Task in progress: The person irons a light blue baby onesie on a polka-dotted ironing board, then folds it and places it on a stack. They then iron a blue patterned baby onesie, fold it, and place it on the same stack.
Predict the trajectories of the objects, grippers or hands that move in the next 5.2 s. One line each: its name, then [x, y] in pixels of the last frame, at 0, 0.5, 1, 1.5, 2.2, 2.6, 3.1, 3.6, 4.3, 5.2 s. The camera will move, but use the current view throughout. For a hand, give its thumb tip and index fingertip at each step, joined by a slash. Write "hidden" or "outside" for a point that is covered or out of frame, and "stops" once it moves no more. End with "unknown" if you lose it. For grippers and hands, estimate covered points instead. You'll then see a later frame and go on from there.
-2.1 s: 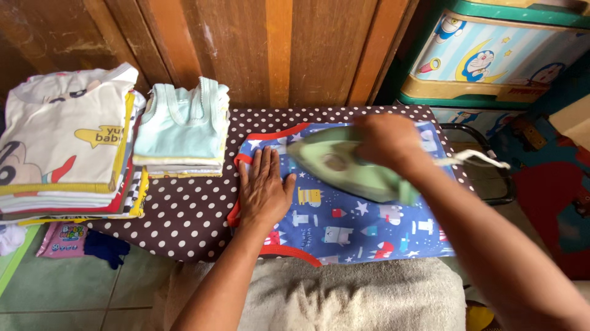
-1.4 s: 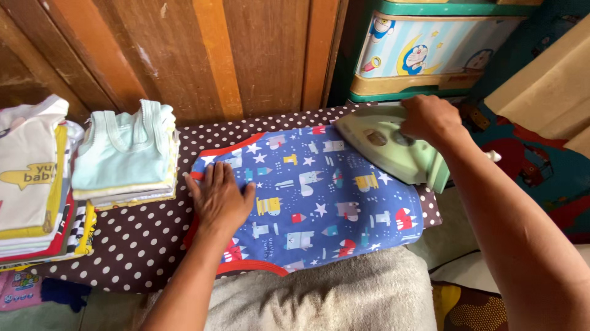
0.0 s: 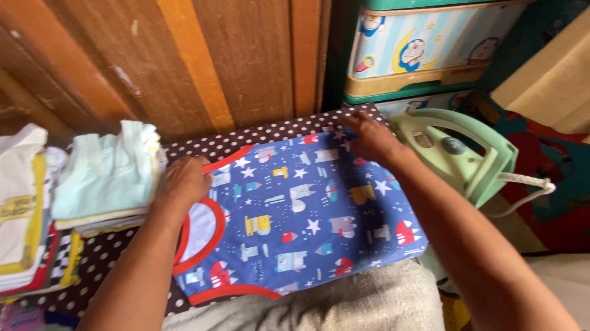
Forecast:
green electric iron: [454, 154] [454, 154] [454, 154] [454, 154] [445, 146] [290, 194] [386, 183] [357, 204] [197, 217] [306, 194]
blue patterned baby onesie with red trim: [300, 211] [285, 131] [298, 154] [298, 171] [290, 175] stops
left hand: [210, 177]/[206, 166] [163, 93]/[162, 85] [206, 193]/[210, 190] [256, 243]/[258, 220] [256, 195]/[246, 174] [252, 197]/[227, 171] [253, 199]/[227, 171] [237, 198]/[218, 174] [185, 223]/[162, 200] [204, 200]/[195, 179]
right hand: [353, 142]/[342, 116] [390, 36]/[389, 33] [400, 181]/[394, 171] [421, 205]/[413, 199] [443, 123]/[448, 96] [303, 164]/[288, 140] [396, 163]/[386, 132] [368, 173]/[354, 152] [241, 182]/[230, 165] [340, 164]/[332, 137]

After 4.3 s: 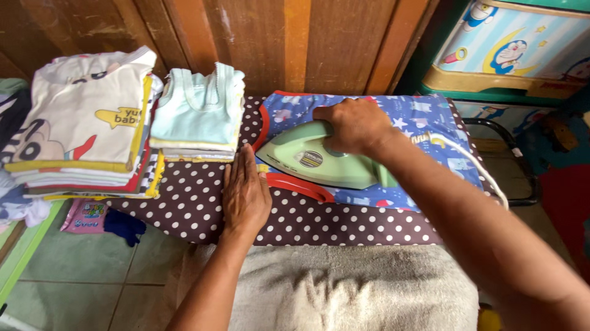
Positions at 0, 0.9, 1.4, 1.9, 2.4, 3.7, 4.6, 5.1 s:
green electric iron: [324, 156] [415, 160] [363, 119] [317, 102] [347, 105] [327, 84] [334, 92] [432, 143]
left hand: [263, 172]/[246, 146] [282, 155]/[277, 134] [285, 124]/[273, 105] [278, 126]/[261, 98] [278, 126]/[261, 101] [281, 108]/[264, 75] [281, 109]/[270, 88] [289, 160]/[277, 133]
right hand: [328, 144]/[320, 126] [424, 148]/[420, 121] [377, 103]/[377, 89] [333, 95]/[324, 81] [363, 100]/[356, 86] [331, 81]/[322, 67] [340, 91]/[331, 77] [445, 139]/[438, 117]

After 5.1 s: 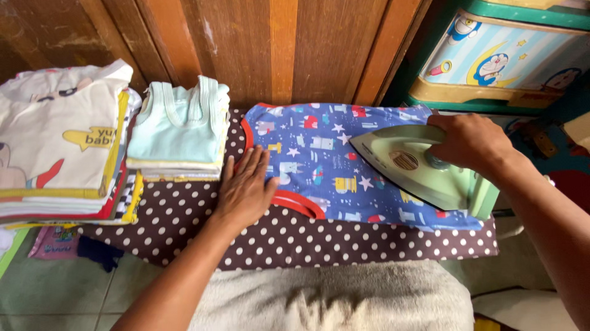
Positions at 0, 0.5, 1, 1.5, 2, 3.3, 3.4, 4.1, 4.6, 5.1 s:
green electric iron: [424, 168] [324, 191] [343, 190] [456, 198] [419, 229] [476, 221] [479, 220] [332, 199] [386, 195] [373, 189]
left hand: [276, 179]/[263, 150] [252, 190]/[248, 156] [253, 189]/[248, 156] [253, 189]/[255, 158] [331, 171]/[326, 146] [345, 193]/[333, 161] [345, 193]/[333, 162] [272, 213]/[229, 177] [273, 209]/[244, 179] [310, 176]/[292, 149]
right hand: [435, 153]/[427, 130] [330, 166]/[315, 150] [349, 166]/[339, 151] [464, 180]/[451, 150] [409, 208]/[401, 188] [481, 202]/[469, 175] [485, 201]/[468, 168] [333, 173]/[326, 159] [394, 172]/[388, 154] [373, 167]/[370, 149]

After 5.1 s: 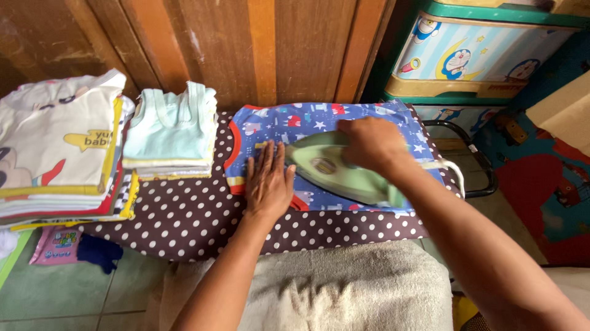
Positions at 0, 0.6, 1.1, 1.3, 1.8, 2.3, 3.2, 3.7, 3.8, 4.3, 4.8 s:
green electric iron: [343, 167] [417, 163] [468, 163] [488, 159] [491, 159] [491, 159] [491, 159] [491, 159] [491, 159] [492, 141] [448, 134]
blue patterned baby onesie with red trim: [330, 154] [330, 154] [330, 154] [330, 154] [330, 154] [329, 155] [325, 157] [340, 169] [340, 169] [340, 169] [336, 177]
left hand: [293, 165]/[275, 142] [295, 170]/[275, 146] [295, 172]/[276, 148] [295, 171]/[276, 148] [286, 179]/[273, 155] [237, 192]/[242, 181] [239, 185]/[234, 172] [275, 185]/[272, 166] [311, 182]/[307, 163] [352, 142]/[345, 137] [357, 111]/[357, 111]
right hand: [348, 152]/[344, 137] [425, 144]/[419, 127] [479, 145]/[479, 130] [497, 144]/[500, 128] [454, 147]/[453, 117] [432, 199]/[424, 185] [426, 162]/[421, 144] [440, 170]/[442, 152] [453, 154]/[459, 135] [493, 132]/[500, 108] [447, 130]/[437, 106]

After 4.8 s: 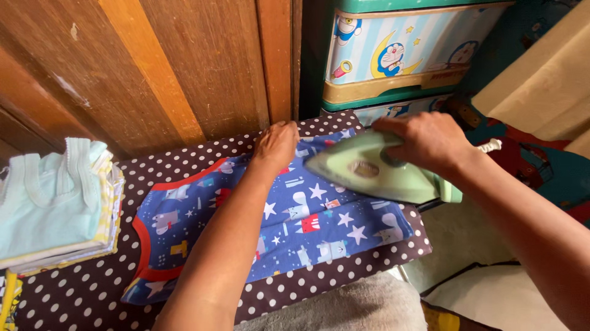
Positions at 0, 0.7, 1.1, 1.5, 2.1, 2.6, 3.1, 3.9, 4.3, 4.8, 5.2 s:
green electric iron: [383, 168] [348, 161] [315, 156] [281, 165] [228, 200] [180, 208] [199, 213] [267, 206] [213, 209] [218, 201] [308, 176]
blue patterned baby onesie with red trim: [281, 216] [275, 216] [280, 217] [267, 222] [249, 231] [237, 242] stops
left hand: [293, 136]/[294, 136] [262, 149]/[256, 148] [245, 153]/[238, 152] [218, 164]/[215, 160] [142, 189]/[152, 179] [137, 235]/[141, 230] [155, 221]/[150, 210] [184, 216]/[167, 190] [157, 203]/[146, 177] [164, 204]/[146, 182] [178, 213]/[158, 187]
right hand: [388, 153]/[373, 125] [356, 147]/[340, 123] [326, 139]/[314, 114] [296, 147]/[281, 121] [252, 182]/[235, 156] [203, 185]/[211, 165] [219, 180]/[227, 165] [287, 184]/[276, 165] [235, 187]/[224, 164] [240, 174]/[231, 158] [327, 149]/[318, 127]

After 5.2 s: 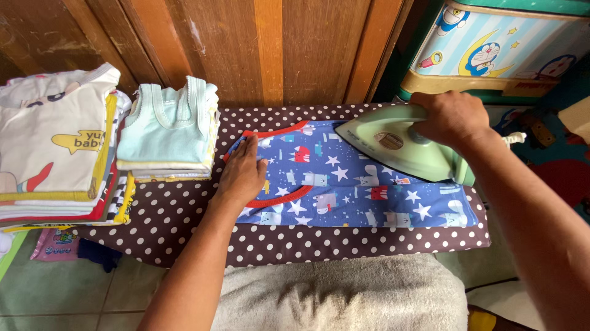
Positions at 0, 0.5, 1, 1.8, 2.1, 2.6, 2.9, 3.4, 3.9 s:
green electric iron: [406, 144] [311, 148] [434, 140] [439, 148] [408, 221] [301, 230] [296, 231] [396, 229] [434, 184]
left hand: [265, 160]/[251, 134] [258, 154]/[239, 119] [265, 159]/[247, 133] [249, 192]/[244, 165] [233, 216]/[220, 186] [221, 215]/[210, 189] [218, 214]/[211, 188] [267, 212]/[252, 181] [346, 184]/[339, 162]
right hand: [418, 127]/[413, 105] [309, 136]/[328, 122] [446, 128]/[444, 108] [453, 131]/[449, 109] [414, 203]/[408, 175] [304, 212]/[303, 186] [303, 212]/[299, 185] [405, 207]/[407, 182] [448, 170]/[446, 146]

